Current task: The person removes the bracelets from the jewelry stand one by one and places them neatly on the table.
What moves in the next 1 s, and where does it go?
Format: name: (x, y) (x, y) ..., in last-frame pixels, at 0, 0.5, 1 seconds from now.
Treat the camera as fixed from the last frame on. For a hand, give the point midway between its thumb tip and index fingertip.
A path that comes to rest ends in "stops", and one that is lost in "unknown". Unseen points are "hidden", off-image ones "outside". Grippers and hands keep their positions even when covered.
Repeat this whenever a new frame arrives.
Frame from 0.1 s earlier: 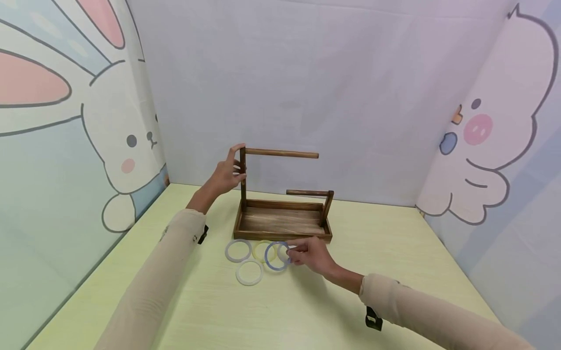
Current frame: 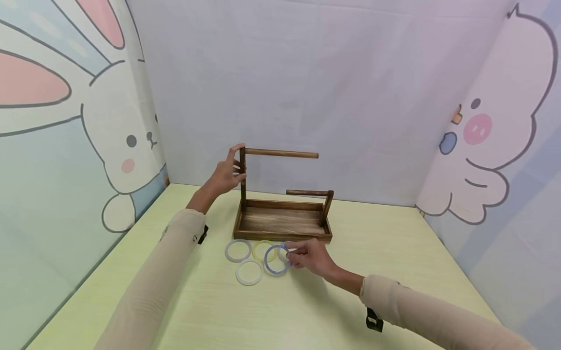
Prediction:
blue bracelet: (277, 260) (276, 270) (274, 274)
right hand: (287, 255) (286, 266) (285, 271)

